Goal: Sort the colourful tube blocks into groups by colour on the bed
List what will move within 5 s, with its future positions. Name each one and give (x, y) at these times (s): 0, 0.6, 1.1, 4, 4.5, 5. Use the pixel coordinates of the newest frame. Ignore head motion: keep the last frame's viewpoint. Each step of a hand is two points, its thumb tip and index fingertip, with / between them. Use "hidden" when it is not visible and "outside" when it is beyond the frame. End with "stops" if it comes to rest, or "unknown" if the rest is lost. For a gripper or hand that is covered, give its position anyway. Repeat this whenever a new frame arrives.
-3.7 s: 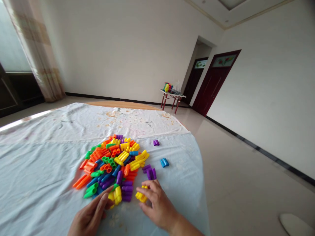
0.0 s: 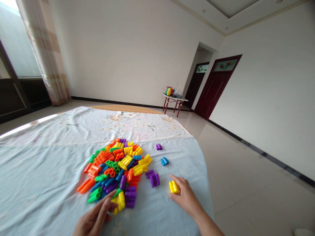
purple tube block: hidden hidden hidden (164, 167) (163, 164) (151, 176)
left hand: (111, 207)/(116, 200) (99, 199)/(104, 189) (77, 188)/(67, 202) unknown
right hand: (172, 193)/(171, 175) (166, 188)/(162, 177) (143, 178)/(137, 169) (171, 148)/(171, 145) (163, 168)/(162, 162) (153, 183)/(149, 173)

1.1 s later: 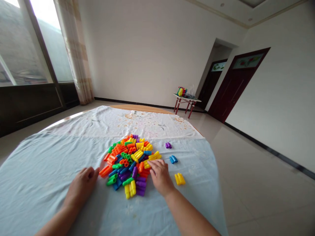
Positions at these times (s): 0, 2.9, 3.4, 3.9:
purple tube block: hidden (172, 164) (172, 162) (160, 171)
right hand: (152, 171)/(147, 162) (180, 147)/(180, 144) (171, 165)/(170, 159) (161, 177)/(158, 167)

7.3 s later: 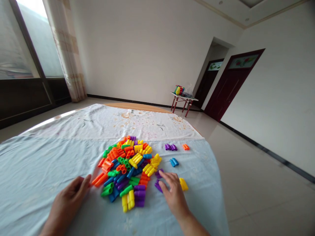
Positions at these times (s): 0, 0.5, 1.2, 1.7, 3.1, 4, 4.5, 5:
yellow tube block: (149, 170) (149, 170) (149, 170) (147, 169) (162, 205) (191, 182) stops
right hand: (162, 182)/(159, 171) (160, 192)/(154, 182) (134, 221)/(136, 194) (151, 176)/(143, 166) (163, 204)/(162, 192) (192, 189)/(192, 177) (195, 189)/(193, 178) (170, 180)/(165, 170)

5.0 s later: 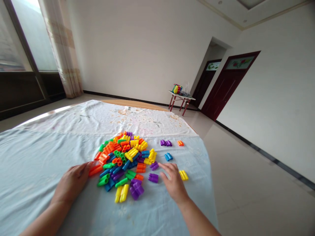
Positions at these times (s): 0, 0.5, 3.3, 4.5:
orange tube block: (141, 168) (139, 168) (184, 142) (185, 143)
right hand: (163, 172)/(159, 163) (134, 171)/(136, 167) (182, 143)/(178, 138) (138, 186)/(133, 181)

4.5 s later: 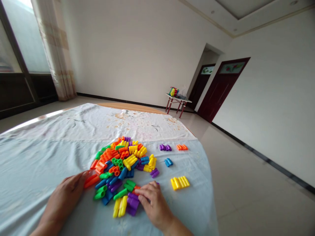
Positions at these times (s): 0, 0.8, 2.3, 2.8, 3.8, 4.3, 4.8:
green tube block: (130, 186) (130, 184) (157, 172) (188, 160) stops
right hand: (140, 196)/(134, 191) (129, 186)/(126, 174) (162, 178)/(159, 165) (188, 162)/(189, 158) (194, 171)/(197, 165) (186, 168)/(185, 161) (147, 169)/(142, 161)

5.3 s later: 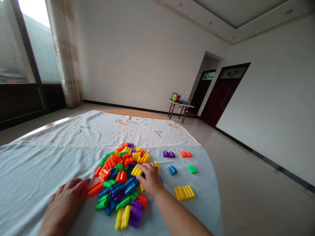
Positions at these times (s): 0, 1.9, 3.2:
yellow tube block: (137, 170) (196, 190) (197, 192)
right hand: (138, 177)/(136, 164) (203, 197)/(190, 181) (153, 215)/(142, 205)

